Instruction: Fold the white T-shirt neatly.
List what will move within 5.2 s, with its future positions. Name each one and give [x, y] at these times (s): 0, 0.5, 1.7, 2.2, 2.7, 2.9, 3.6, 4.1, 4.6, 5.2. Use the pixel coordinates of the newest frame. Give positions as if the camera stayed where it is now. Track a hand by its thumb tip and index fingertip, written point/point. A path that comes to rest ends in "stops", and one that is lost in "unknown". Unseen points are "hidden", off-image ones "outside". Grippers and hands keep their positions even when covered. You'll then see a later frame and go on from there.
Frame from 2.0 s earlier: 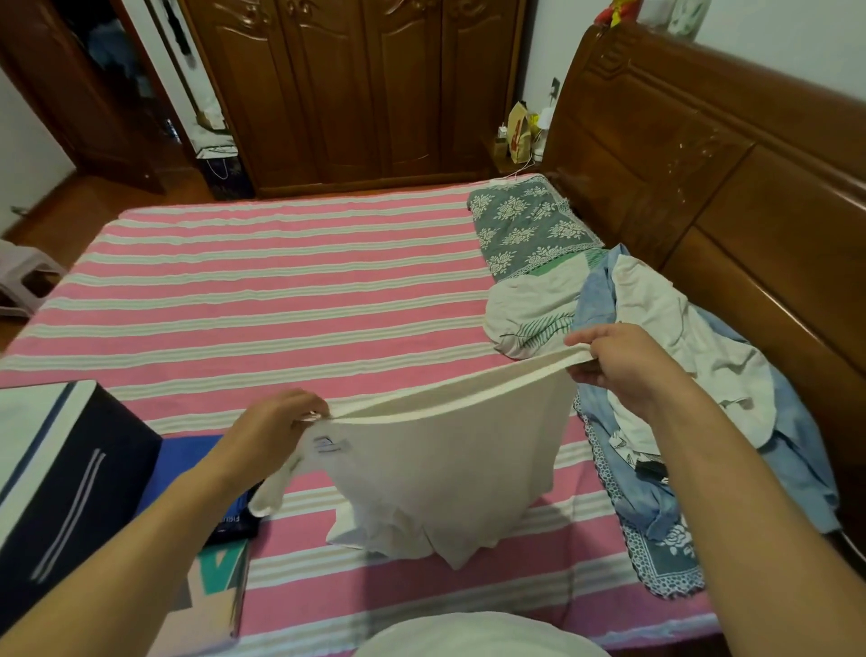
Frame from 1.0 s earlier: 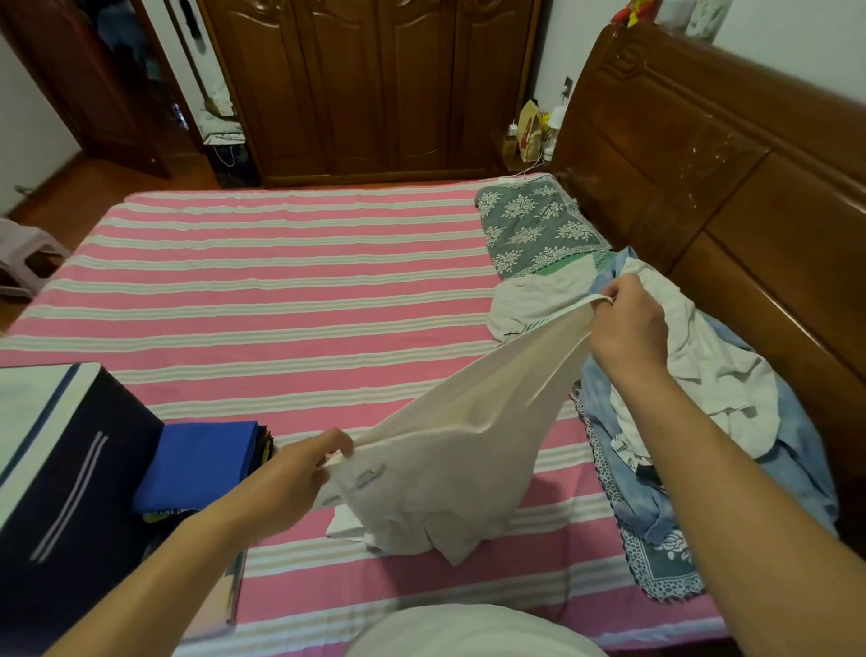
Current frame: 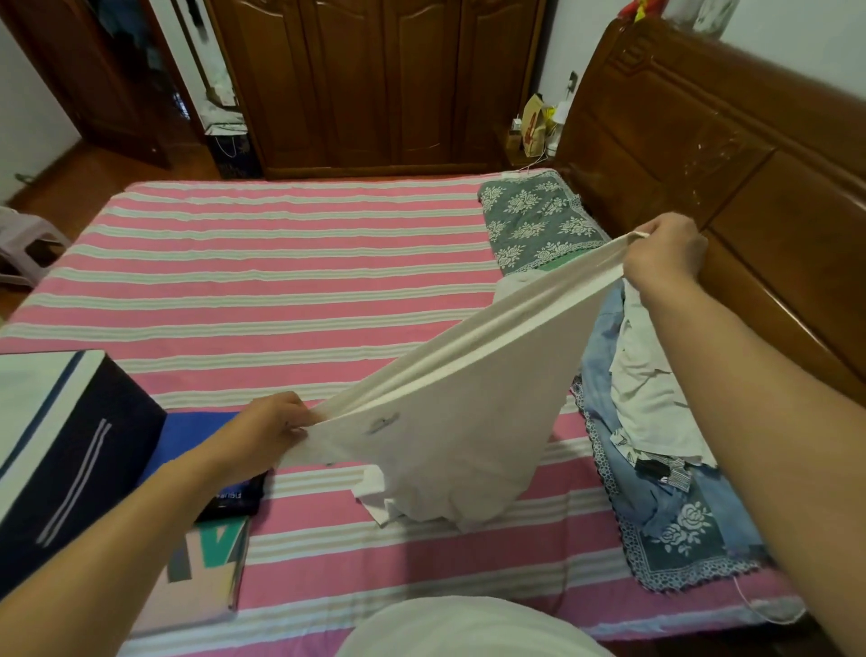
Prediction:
white T-shirt: [467, 413] [493, 457] [445, 194] [417, 256] [409, 445] [409, 449] [411, 477] [418, 475] [423, 438] [432, 432]
left hand: [301, 429]/[319, 436] [294, 518]/[289, 531] outside [146, 293]/[174, 281] [291, 572]/[294, 566] [287, 596]/[294, 579] [287, 643]/[283, 635] [411, 441]/[411, 432] [458, 375]/[449, 361] [475, 382]/[467, 362]
right hand: [648, 247]/[641, 237] [655, 436]/[663, 433] [725, 38]/[724, 14] [648, 272]/[628, 240] [549, 544]/[539, 532] [540, 550]/[534, 545] [555, 580]/[556, 573] [529, 420]/[526, 422] [507, 376]/[513, 378] [529, 388]/[529, 389]

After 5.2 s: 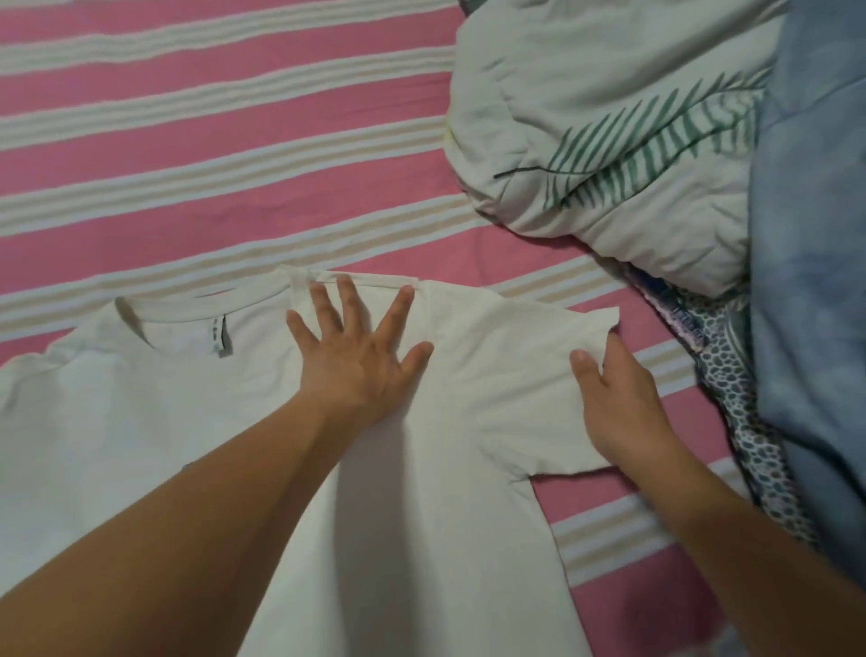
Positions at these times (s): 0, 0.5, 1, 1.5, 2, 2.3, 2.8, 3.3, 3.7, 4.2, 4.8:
white T-shirt: [311, 542] [236, 635] outside outside outside outside outside outside [160, 640] [123, 636] [164, 609]
left hand: [426, 340]/[400, 283] [269, 424]/[315, 426] [354, 464]/[310, 402] [151, 448]/[158, 344] outside outside outside outside [15, 460]/[12, 478] outside [17, 498]/[45, 488]
right hand: [578, 348]/[572, 346] [371, 467]/[377, 424] outside outside outside outside outside [296, 504]/[292, 477] [234, 318]/[244, 308] [230, 312]/[237, 319] [295, 277]/[304, 269]

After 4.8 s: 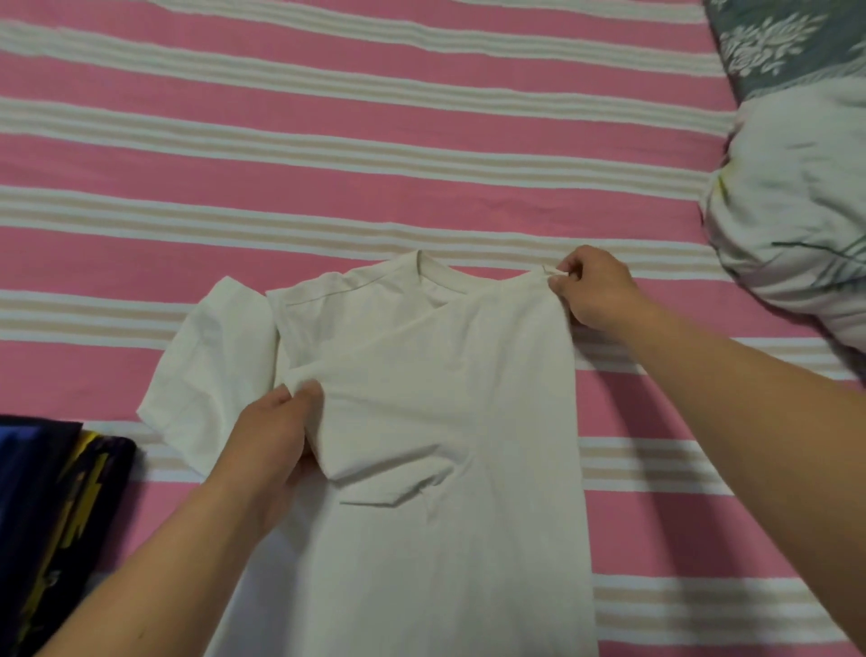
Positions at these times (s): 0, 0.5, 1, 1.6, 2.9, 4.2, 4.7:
white T-shirt: [413, 522] [404, 538] [399, 554] [423, 523] [399, 525] [408, 575] [395, 588]
left hand: [323, 387]/[336, 386] [320, 371]/[345, 381] [325, 376]/[340, 379] [503, 290]/[500, 272] [222, 342]/[176, 348] [359, 521]/[364, 543] [346, 591]/[353, 607]
right hand: [551, 275]/[558, 270] [430, 459]/[438, 445] [377, 545]/[379, 519] [535, 485]/[534, 482] [420, 392]/[453, 339] [396, 355]/[410, 357] [399, 375]/[409, 383]

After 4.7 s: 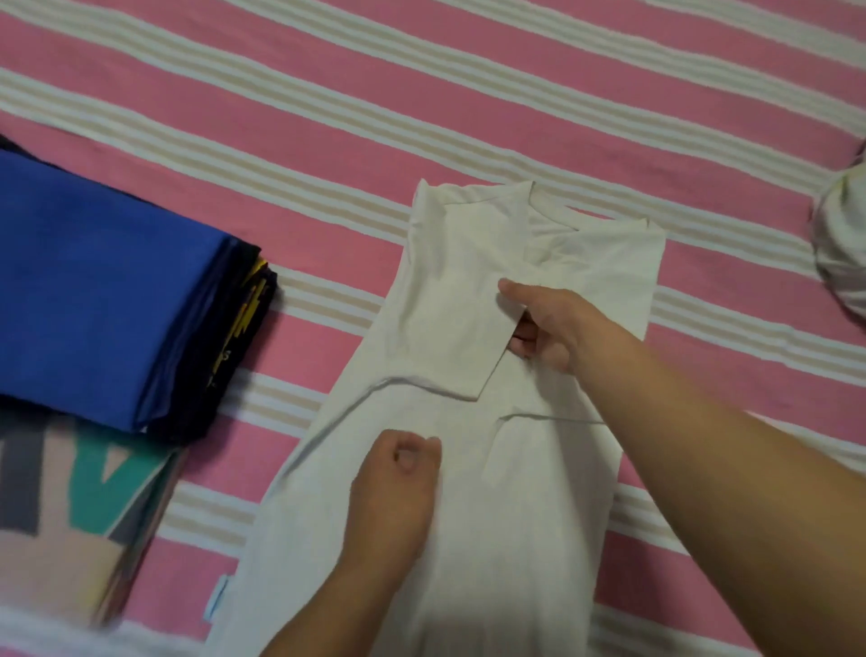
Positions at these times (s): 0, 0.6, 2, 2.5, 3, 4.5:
white T-shirt: [453, 447] [478, 546] [542, 590] [559, 452] [553, 452] [538, 459]
left hand: [427, 429]/[427, 443] outside outside outside outside [500, 420]/[503, 406]
right hand: [492, 285]/[495, 296] [564, 170]/[633, 156] [579, 207]/[563, 199] [690, 313]/[692, 305] [707, 349]/[717, 334] [702, 340]/[717, 349]

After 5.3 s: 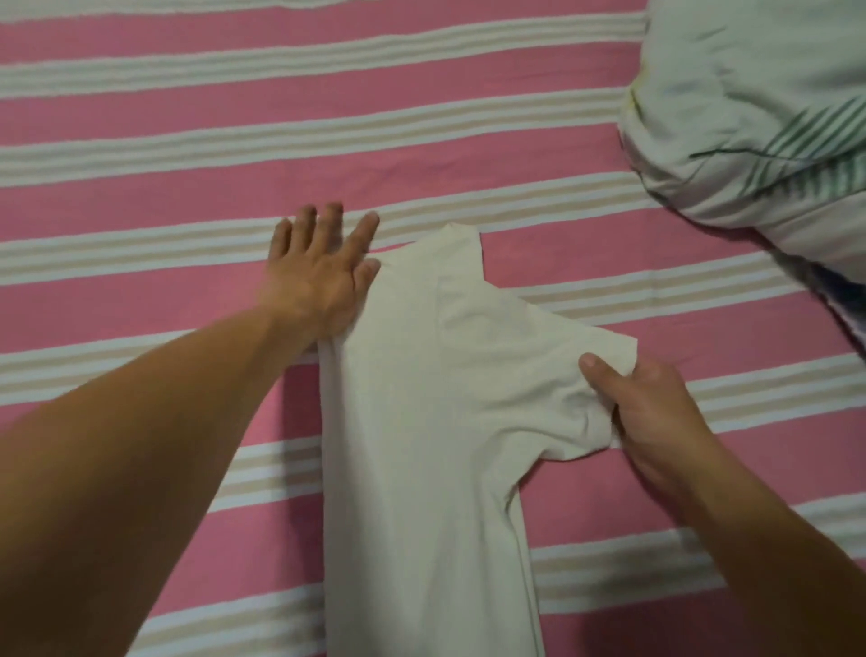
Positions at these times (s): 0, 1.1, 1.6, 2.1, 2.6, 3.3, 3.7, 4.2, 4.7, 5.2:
white T-shirt: [419, 467] [419, 507] [418, 501] [421, 510] [422, 512] [421, 515] [427, 521] [419, 495] [405, 568] [438, 635]
left hand: [370, 260]/[366, 218] [330, 317]/[382, 340] [341, 366]/[329, 389] [406, 425]/[386, 452] [402, 442]/[384, 483] [455, 292]/[445, 294] [445, 340]/[438, 299] [366, 373]/[338, 324] [270, 378]/[267, 362] [330, 556]/[325, 562]
right hand: [585, 355]/[575, 345] [392, 470]/[393, 357] [447, 304]/[442, 293] [448, 300]/[455, 300] [446, 301]/[452, 280] [509, 501]/[511, 518] [537, 537]/[522, 501] [468, 394]/[484, 336] [489, 353]/[478, 323] [513, 502]/[522, 502]

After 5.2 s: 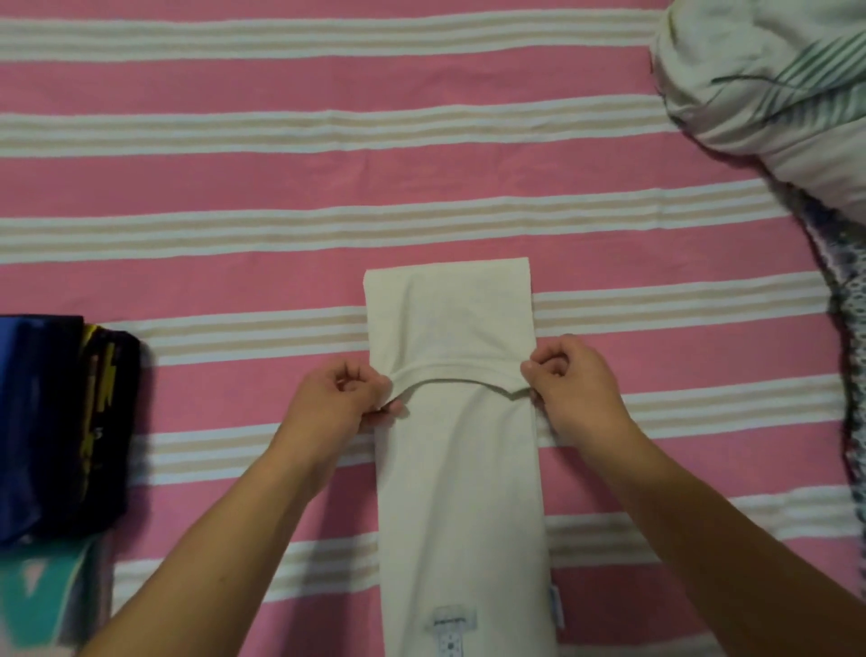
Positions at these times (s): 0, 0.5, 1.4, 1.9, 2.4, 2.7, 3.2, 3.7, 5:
white T-shirt: [460, 454] [458, 453] [459, 442] [464, 524] [460, 485] [460, 490] [474, 608] [472, 586] outside
left hand: [383, 388]/[379, 390] [448, 338]/[447, 285] outside [406, 631]/[405, 608] outside/[440, 617] outside/[427, 609] [383, 601]/[393, 580] [474, 599]/[459, 529] outside
right hand: [525, 364]/[533, 362] [469, 331]/[466, 277] outside/[510, 639] [533, 591]/[535, 579] outside/[486, 613] [547, 644]/[512, 580] [548, 553]/[539, 543] [503, 572]/[507, 515] outside

